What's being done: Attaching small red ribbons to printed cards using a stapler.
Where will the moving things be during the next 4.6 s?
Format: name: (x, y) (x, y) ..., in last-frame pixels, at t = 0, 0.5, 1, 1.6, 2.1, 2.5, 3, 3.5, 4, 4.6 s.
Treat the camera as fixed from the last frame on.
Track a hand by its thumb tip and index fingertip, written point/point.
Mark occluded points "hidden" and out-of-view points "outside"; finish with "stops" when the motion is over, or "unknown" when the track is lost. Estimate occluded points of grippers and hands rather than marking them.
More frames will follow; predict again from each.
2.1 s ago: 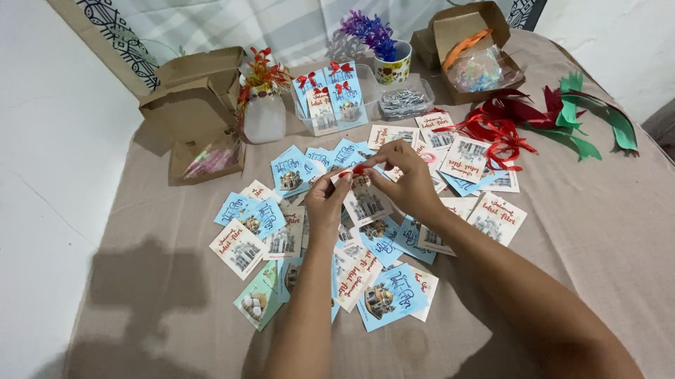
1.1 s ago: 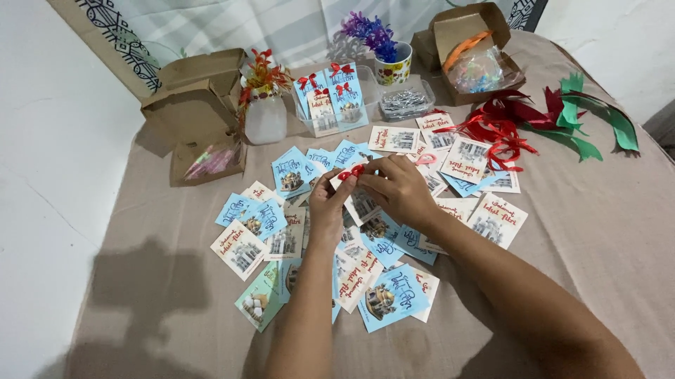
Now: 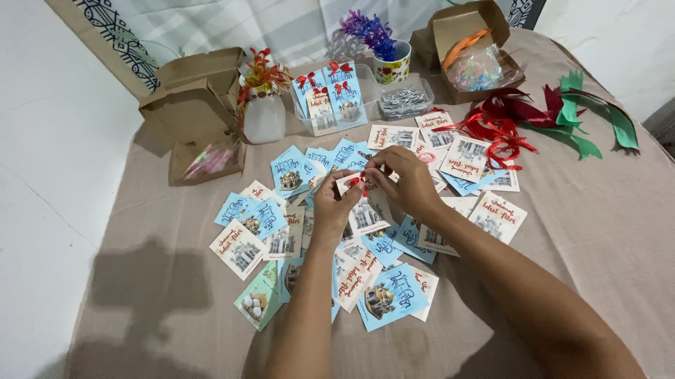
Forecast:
left hand: (361, 184)/(354, 175) (358, 181)/(351, 170) (364, 183)/(356, 172) (349, 173)/(355, 174) (363, 179)/(352, 174) (361, 179)/(360, 178) (352, 174)/(343, 177) (353, 176)/(352, 173) (353, 176)/(354, 173) (359, 179)/(357, 174)

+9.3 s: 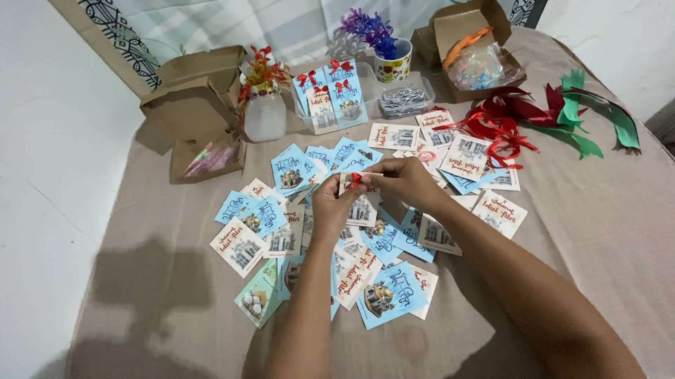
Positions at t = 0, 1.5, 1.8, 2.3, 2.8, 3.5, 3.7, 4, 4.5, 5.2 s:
left hand: (366, 185)/(358, 176) (369, 190)/(363, 181) (373, 192)/(367, 181) (366, 191)/(366, 179) (363, 189)/(357, 170) (364, 187)/(354, 168) (356, 185)/(345, 169) (362, 190)/(350, 170) (362, 190)/(355, 170) (361, 183)/(348, 170)
right hand: (361, 178)/(358, 173) (367, 183)/(364, 181) (370, 183)/(368, 182) (369, 183)/(369, 181) (365, 180)/(364, 182) (366, 170)/(364, 178) (367, 173)/(367, 173) (363, 180)/(361, 176) (366, 180)/(364, 176) (368, 177)/(369, 179)

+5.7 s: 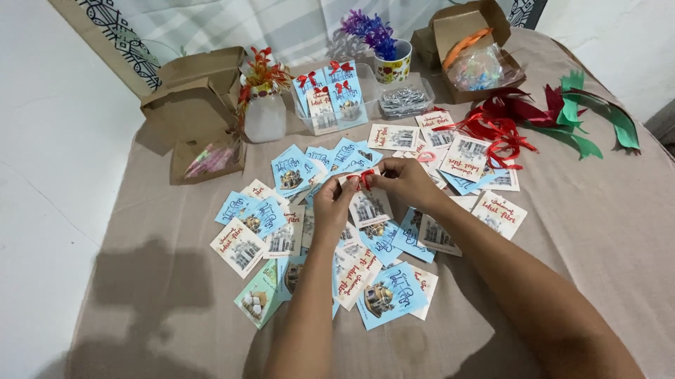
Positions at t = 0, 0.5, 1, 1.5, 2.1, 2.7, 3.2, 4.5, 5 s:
left hand: (352, 182)/(355, 178) (353, 179)/(356, 175) (355, 176)/(357, 174) (353, 178)/(356, 175) (350, 176)/(353, 175) (356, 177)/(357, 175) (363, 183)/(363, 179) (369, 185)/(365, 179) (364, 181)/(364, 187)
right hand: (366, 180)/(368, 182) (364, 186)/(365, 184) (366, 186)/(369, 193) (365, 184)/(368, 191) (365, 186)/(368, 193) (364, 179)/(364, 180) (366, 173)/(364, 168) stops

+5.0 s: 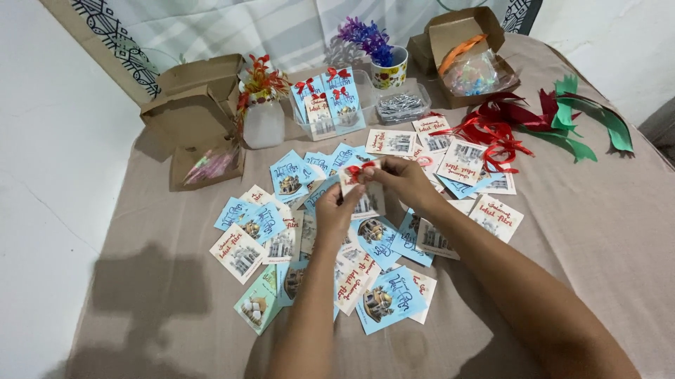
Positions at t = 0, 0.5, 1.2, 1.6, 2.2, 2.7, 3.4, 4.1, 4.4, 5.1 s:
cream greeting card with red ribbon bow: (363, 191) (362, 177) (396, 70) (334, 72) (320, 112) stops
cream greeting card with mosque print: (390, 143) (390, 143) (390, 143) (390, 143) (390, 143) (390, 143) (390, 143) (390, 143) (392, 143) (336, 168)
left hand: (363, 185)/(363, 191) (365, 186)/(360, 184) (376, 200)/(372, 194) (375, 202)/(375, 196) (376, 198)/(374, 197) (379, 199)/(376, 196) (381, 203)/(378, 201) (375, 201)/(377, 198) (374, 201)/(376, 199) (331, 179)/(328, 177)
right hand: (362, 173)/(362, 174) (377, 173)/(374, 175) (417, 72)/(418, 75) (353, 64)/(350, 62) (334, 103)/(331, 97) (335, 101)/(334, 99) (409, 76)/(403, 68) (406, 154)/(408, 140) (406, 155)/(409, 146) (349, 189)/(347, 185)

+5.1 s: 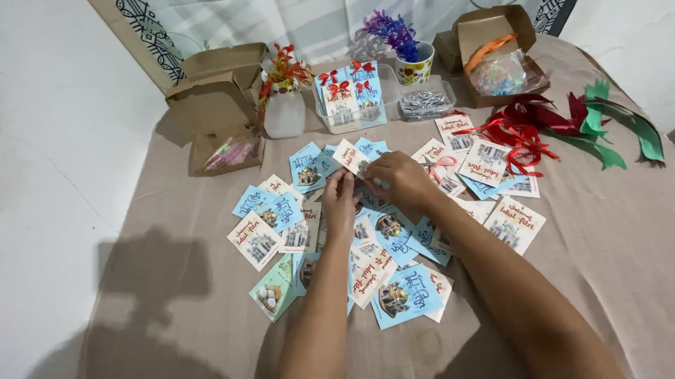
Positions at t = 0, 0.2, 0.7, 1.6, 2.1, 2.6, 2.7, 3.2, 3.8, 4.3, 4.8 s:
cream greeting card with mosque print: (356, 161) (363, 157) (384, 168) (379, 193) (382, 195) (378, 192) (376, 192) (377, 192) (375, 195) stops
left hand: (351, 172)/(347, 171) (358, 169)/(353, 169) (360, 177)/(363, 174) (362, 174)/(361, 168) (362, 171)/(361, 171) (358, 175)/(356, 166) (359, 175)/(356, 167) (359, 174)/(357, 167) (356, 174)/(357, 171) (361, 175)/(362, 172) (362, 175)/(366, 180)
right hand: (368, 184)/(365, 179) (366, 189)/(364, 181) (381, 153)/(386, 138) (370, 175)/(367, 167) (370, 178)/(366, 172) (377, 173)/(372, 165) (376, 175)/(372, 166) (375, 176)/(372, 169) (368, 182)/(368, 173) (370, 181)/(370, 176) (372, 181)/(372, 177)

